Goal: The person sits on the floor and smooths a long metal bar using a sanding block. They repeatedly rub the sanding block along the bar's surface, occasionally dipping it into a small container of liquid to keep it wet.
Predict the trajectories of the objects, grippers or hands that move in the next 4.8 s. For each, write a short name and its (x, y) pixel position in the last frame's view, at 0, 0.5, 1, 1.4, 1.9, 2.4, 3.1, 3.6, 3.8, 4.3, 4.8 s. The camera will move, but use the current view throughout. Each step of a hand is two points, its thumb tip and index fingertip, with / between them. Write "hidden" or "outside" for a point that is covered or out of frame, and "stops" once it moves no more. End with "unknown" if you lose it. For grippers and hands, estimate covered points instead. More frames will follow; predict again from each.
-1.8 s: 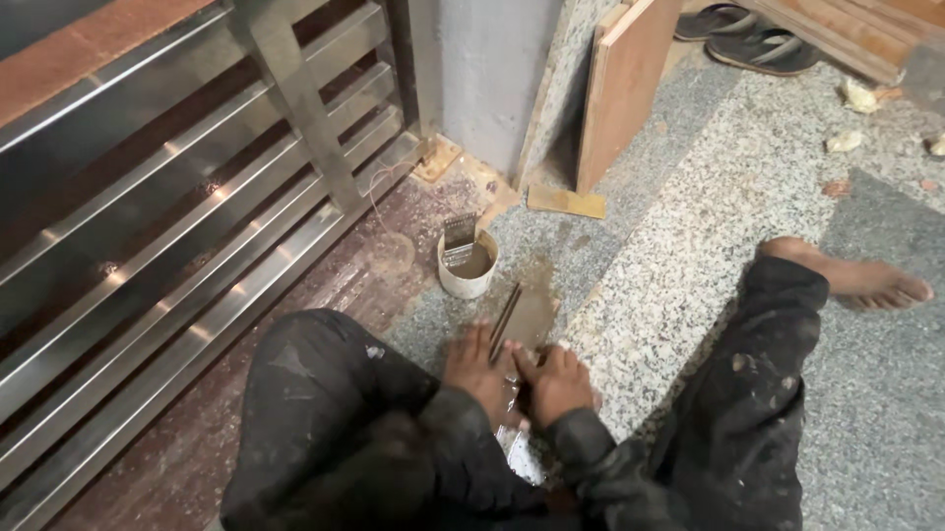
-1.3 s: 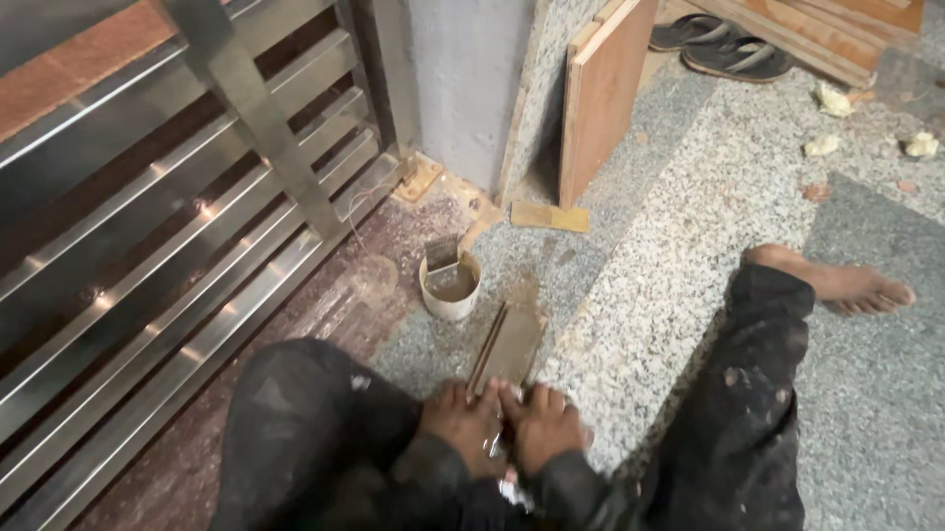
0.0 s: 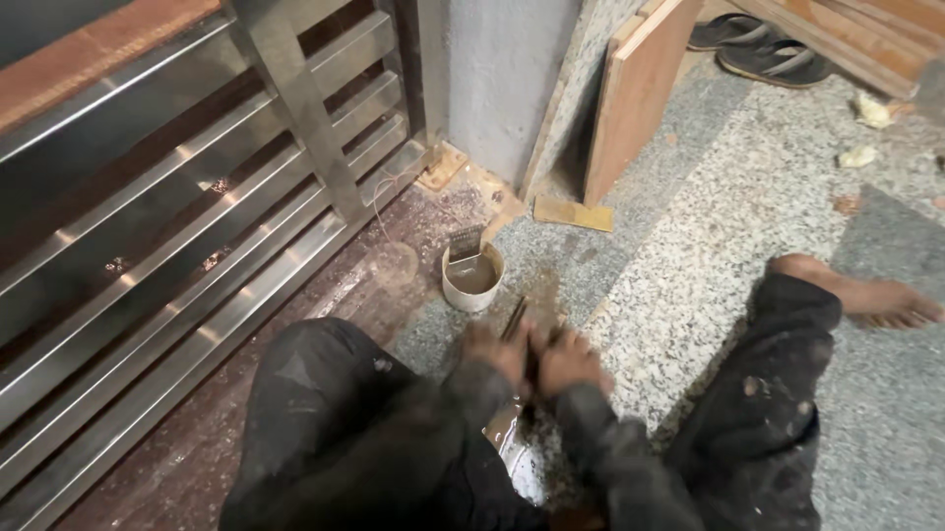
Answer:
flat steel plane blade: (532, 363) (537, 365) (515, 390) (508, 405) (510, 398) (510, 389) (543, 330) (536, 337) (516, 395) (514, 392) (523, 384)
left hand: (520, 398)/(519, 324) (531, 406)/(521, 320) (523, 352)/(506, 356) (511, 364)/(501, 373) (511, 365)/(502, 375) (521, 353)/(509, 365) (536, 318)/(526, 315) (535, 326)/(526, 329) (520, 365)/(519, 363) (513, 378)/(522, 364) (524, 355)/(507, 364)
right hand: (522, 395)/(533, 333) (534, 383)/(526, 337) (528, 398)/(525, 357) (512, 380)/(514, 350) (513, 391)/(514, 359) (517, 378)/(517, 349) (535, 352)/(537, 327) (532, 353)/(537, 324) (522, 384)/(522, 350) (519, 388)/(519, 355) (539, 413)/(526, 348)

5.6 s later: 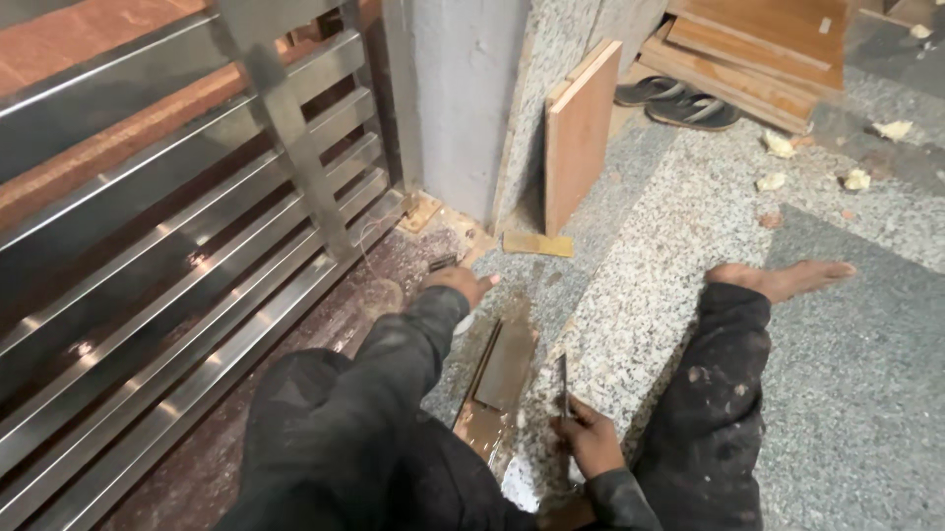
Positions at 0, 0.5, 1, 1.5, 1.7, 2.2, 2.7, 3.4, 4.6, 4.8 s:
flat steel plane blade: (564, 401) (554, 402) (512, 403) (517, 408) (520, 400) (539, 375) (582, 365) (528, 392) (523, 406) (529, 381)
left hand: (501, 275)/(469, 286) (525, 363)/(508, 333) (510, 484)/(509, 393) (512, 448)/(505, 362) (512, 426)/(504, 350) (510, 438)/(492, 363) (546, 395)/(518, 331) (523, 439)/(509, 366) (530, 480)/(505, 392) (535, 443)/(515, 360)
right hand: (561, 423)/(555, 396) (560, 402)/(551, 405) (516, 434)/(521, 389) (523, 433)/(528, 382) (520, 423)/(534, 376) (540, 407)/(561, 368) (556, 375)/(589, 349) (535, 413)/(549, 402) (530, 396)/(521, 374) (532, 386)/(532, 376)

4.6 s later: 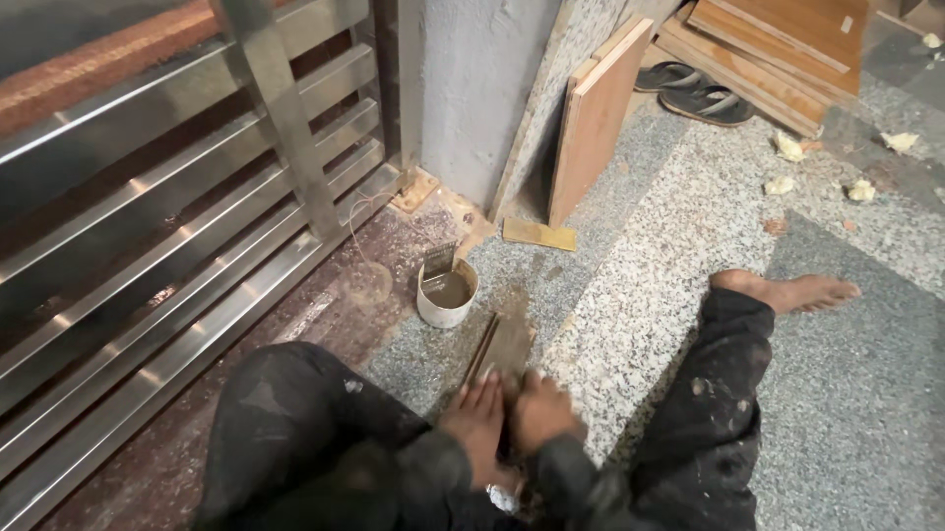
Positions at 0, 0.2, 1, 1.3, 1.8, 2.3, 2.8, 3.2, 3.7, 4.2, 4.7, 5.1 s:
flat steel plane blade: (511, 401) (519, 375) (507, 416) (522, 355) (517, 370) (509, 383) (507, 399) (520, 361) (514, 370) (508, 400) (511, 426) (531, 392)
left hand: (515, 479)/(493, 386) (521, 440)/(506, 354) (500, 473)/(494, 394) (517, 419)/(506, 345) (509, 443)/(501, 360) (504, 447)/(494, 363) (506, 455)/(496, 377) (516, 409)/(507, 351) (517, 427)/(506, 363) (516, 445)/(498, 374) (524, 489)/(502, 401) (521, 466)/(514, 387)
right hand: (519, 391)/(510, 367) (522, 380)/(521, 370) (514, 401)/(511, 372) (523, 368)/(523, 361) (522, 383)/(520, 369) (514, 380)/(516, 364) (513, 396)/(509, 374) (526, 365)/(525, 358) (513, 372)/(516, 352) (515, 399)/(515, 383) (517, 409)/(516, 391) (536, 386)/(535, 371)

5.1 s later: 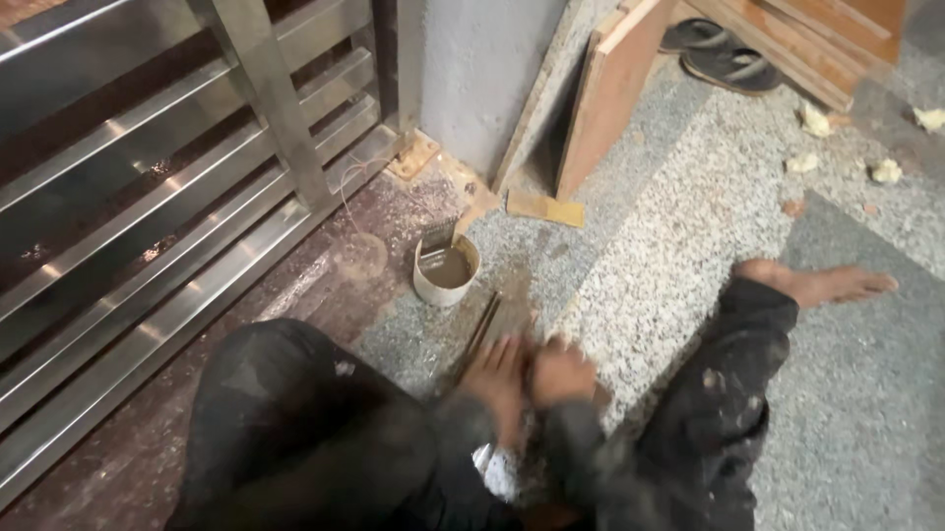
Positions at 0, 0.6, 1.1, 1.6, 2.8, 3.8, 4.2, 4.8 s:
flat steel plane blade: (529, 369) (508, 411) (511, 394) (499, 410) (493, 392) (498, 389) (502, 370) (511, 350)
left hand: (515, 442)/(511, 363) (507, 434)/(498, 365) (519, 443)/(499, 375) (499, 485)/(485, 403) (491, 441)/(484, 361) (487, 439)/(490, 361) (498, 414)/(496, 333) (498, 432)/(500, 354)
right hand: (535, 364)/(534, 348) (519, 393)/(516, 370) (524, 382)/(515, 361) (517, 399)/(504, 373) (505, 389)/(501, 349) (505, 375)/(516, 336) (510, 369)/(517, 330) (496, 370)/(505, 342)

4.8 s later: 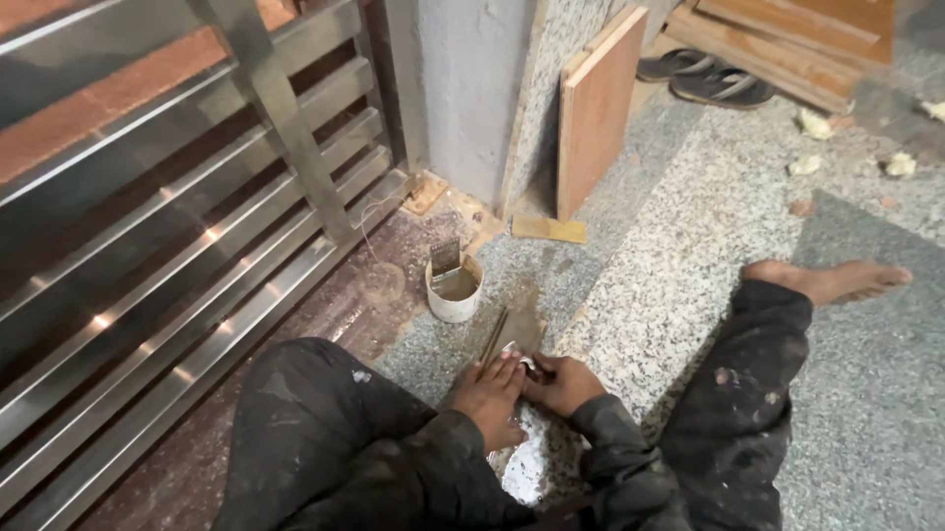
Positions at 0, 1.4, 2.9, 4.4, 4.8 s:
flat steel plane blade: (529, 367) (539, 355) (525, 390) (545, 343) (536, 365)
left hand: (522, 448)/(518, 371) (533, 385)/(539, 331) (515, 429)/(528, 369) (531, 394)/(534, 316) (517, 407)/(528, 340)
right hand: (516, 386)/(524, 361) (542, 367)/(551, 350) (530, 391)/(543, 367) (543, 371)/(547, 332) (536, 372)/(541, 341)

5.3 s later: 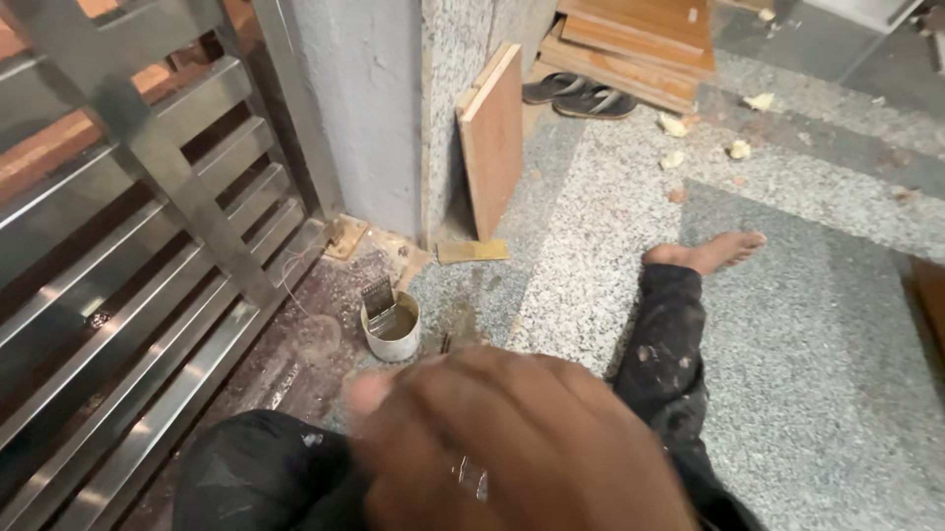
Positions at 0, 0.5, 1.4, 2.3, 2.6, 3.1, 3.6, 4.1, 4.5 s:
flat steel plane blade: (490, 378) (498, 370) (478, 418) (482, 407) (490, 362) (490, 362) (491, 358) (495, 418) (481, 424)
left hand: (487, 422)/(477, 356) (482, 424)/(469, 356) (485, 472)/(460, 397) (510, 464)/(471, 383) (505, 416)/(473, 346) (506, 418)/(473, 349) (502, 414)/(476, 343) (512, 485)/(486, 407) (489, 489)/(463, 406)
right hand: (412, 447)/(399, 385) outside/(257, 505) (468, 421)/(468, 385) (485, 416)/(475, 384) (485, 391)/(481, 359) (481, 394)/(481, 361) (491, 403)/(489, 351) (490, 430)/(480, 409) (493, 432)/(482, 402)

